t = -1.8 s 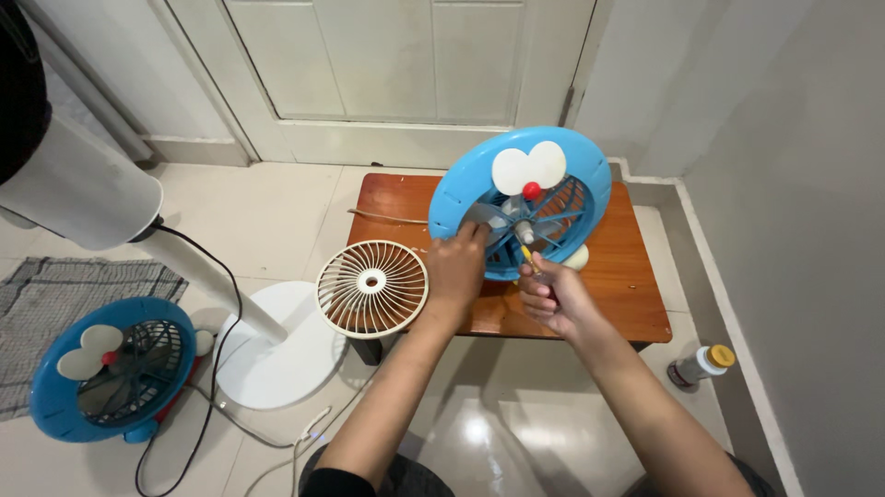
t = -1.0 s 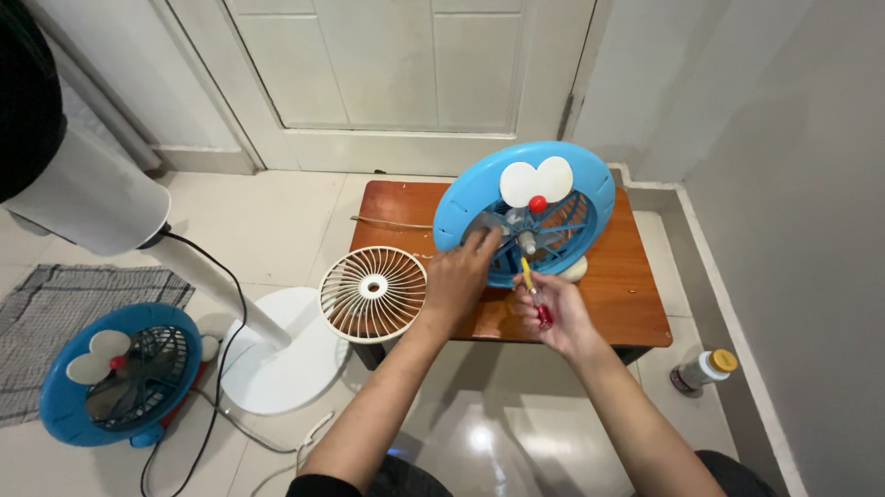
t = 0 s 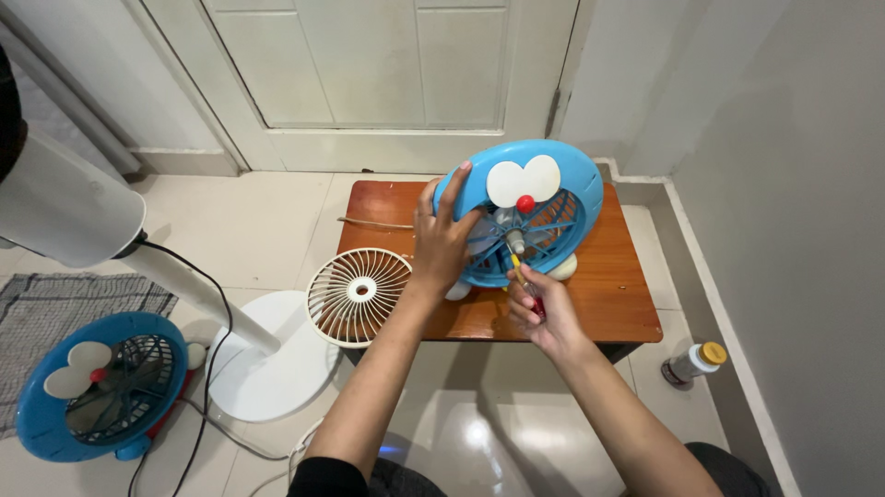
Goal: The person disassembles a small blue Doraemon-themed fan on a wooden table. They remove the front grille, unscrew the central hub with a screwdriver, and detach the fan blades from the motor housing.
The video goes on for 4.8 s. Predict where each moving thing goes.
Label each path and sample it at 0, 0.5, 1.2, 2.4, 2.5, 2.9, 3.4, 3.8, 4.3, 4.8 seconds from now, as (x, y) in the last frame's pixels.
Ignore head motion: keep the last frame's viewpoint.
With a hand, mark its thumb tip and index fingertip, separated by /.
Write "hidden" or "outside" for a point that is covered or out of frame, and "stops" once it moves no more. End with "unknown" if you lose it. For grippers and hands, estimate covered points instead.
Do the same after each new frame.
right hand: (525, 266)/(512, 276) (526, 263)/(516, 279) (521, 262)/(519, 281) (523, 279)/(532, 272) (527, 266)/(518, 285) (531, 262)/(519, 277) (522, 266)/(526, 269) (535, 264)/(522, 288) (526, 269)/(519, 285) (530, 267)/(529, 283)

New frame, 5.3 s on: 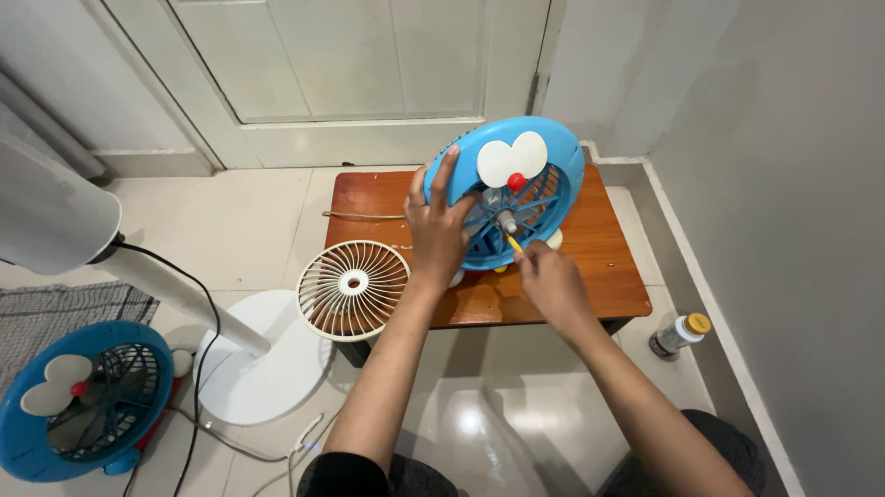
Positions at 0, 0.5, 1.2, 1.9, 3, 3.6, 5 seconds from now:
left hand: (462, 212)/(477, 201) (459, 215)/(476, 202) (461, 211)/(478, 201) (476, 247)/(479, 217) (469, 244)/(481, 212) (470, 245)/(479, 213) (471, 252)/(481, 214)
right hand: (517, 252)/(523, 256) (525, 243)/(518, 250) (520, 257)/(525, 247) (523, 256)/(514, 259) (505, 269)/(509, 272) (520, 255)/(517, 260) (506, 251)/(508, 268)

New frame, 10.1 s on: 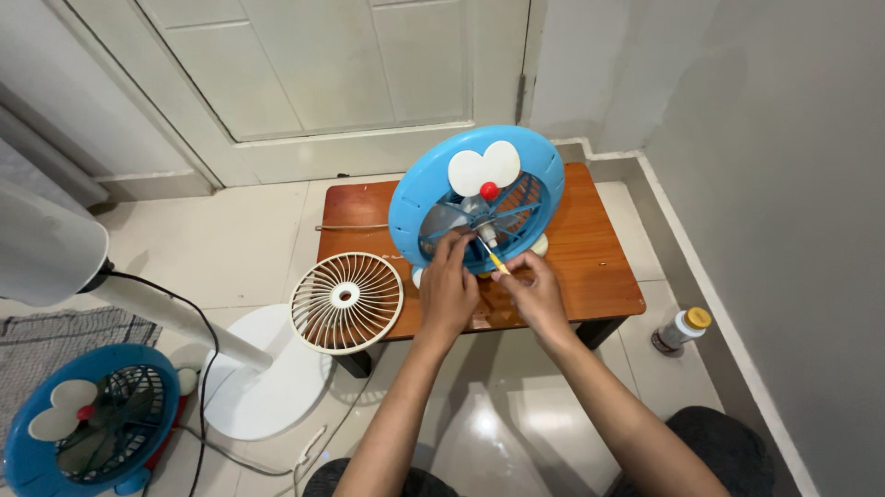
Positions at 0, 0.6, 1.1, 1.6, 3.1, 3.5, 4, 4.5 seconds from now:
yellow and red screwdriver: (502, 268) (507, 275) (549, 286) (610, 293) (624, 276) (604, 267) (613, 266) (622, 267)
small white plastic hub: (487, 235) (489, 241) (534, 253) (597, 266) (591, 263) (588, 263) (597, 264) (596, 259)
left hand: (465, 272)/(468, 235) (468, 280)/(472, 244) (511, 289)/(518, 252) (574, 297)/(581, 266) (576, 270)/(582, 252) (578, 273)/(580, 253) (590, 278)/(585, 260) (588, 273)/(587, 250)
right hand: (494, 274)/(506, 273) (503, 283)/(514, 281) (545, 292)/(556, 294) (610, 300)/(621, 302) (613, 281)/(612, 274) (589, 275)/(588, 269) (600, 272)/(599, 269) (614, 273)/(612, 268)

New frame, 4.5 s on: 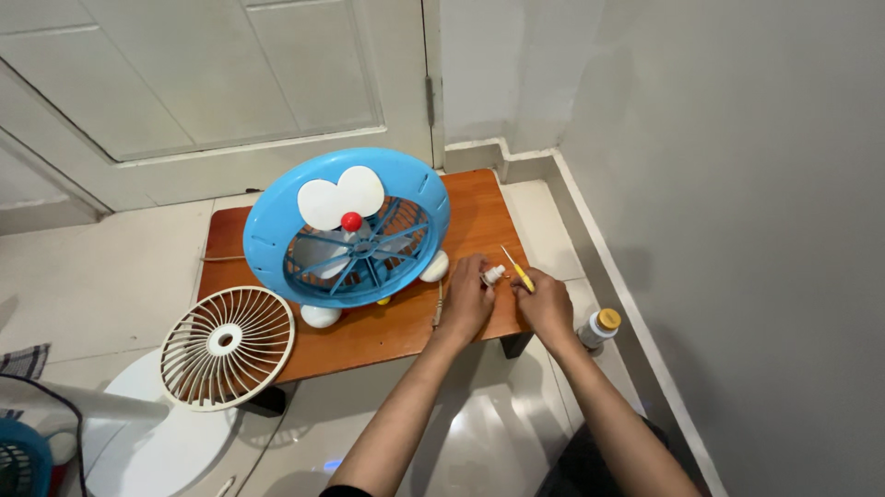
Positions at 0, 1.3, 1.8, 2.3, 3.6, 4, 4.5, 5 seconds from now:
blue Doraemon fan with white feet: (348, 229) (348, 229) (348, 229) (348, 229) (360, 233) (359, 235) (361, 237) (363, 242)
yellow and red screwdriver: (524, 279) (528, 272) (528, 271) (476, 264) (462, 240) (464, 240) (468, 240) (437, 243)
small white plastic hub: (492, 275) (507, 261) (503, 271) stops
left hand: (490, 288)/(486, 264) (494, 269)/(500, 256) (445, 274)/(446, 271) (350, 294)/(335, 280) (308, 287)/(250, 259) (313, 291)/(259, 266) (346, 305)/(288, 280) (369, 316)/(303, 294)
right hand: (516, 285)/(515, 280) (520, 278)/(522, 276) (518, 279)/(524, 275) (466, 280)/(465, 253) (451, 265)/(459, 214) (449, 269)/(458, 208) (454, 269)/(454, 232) (409, 260)/(419, 202)

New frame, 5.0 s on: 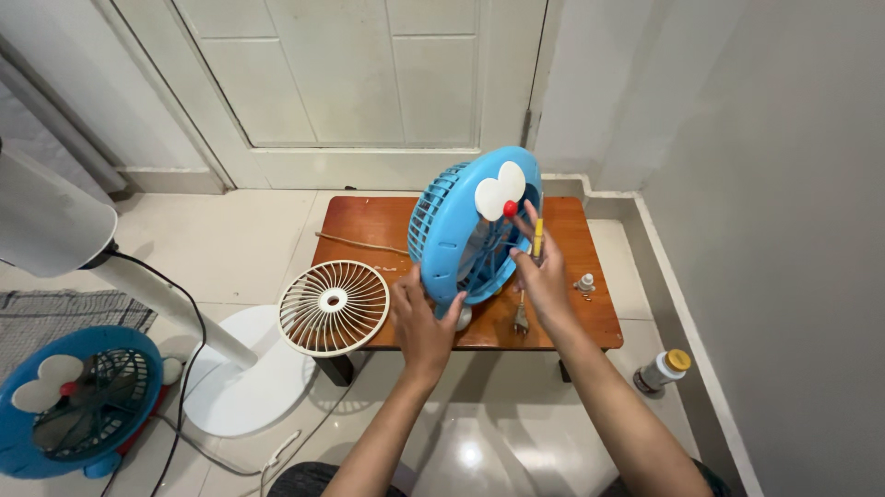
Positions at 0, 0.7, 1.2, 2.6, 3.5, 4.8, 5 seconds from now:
blue Doraemon fan with white feet: (477, 228) (479, 225) (479, 228) (476, 224) (469, 217) (460, 223) (459, 226)
yellow and red screwdriver: (538, 240) (518, 229) (511, 283) (562, 256) (557, 228) (513, 240) (511, 239)
left hand: (464, 294)/(416, 264) (463, 324)/(466, 278) (436, 269)/(419, 237) (453, 298)/(440, 275) (456, 262)/(413, 190) (457, 241)/(439, 196) (471, 223)/(458, 175)
right hand: (512, 251)/(528, 203) (482, 246)/(523, 187) (463, 292)/(513, 244) (536, 255)/(543, 243) (535, 234)/(534, 222) (515, 240)/(510, 224) (513, 238)/(510, 226)

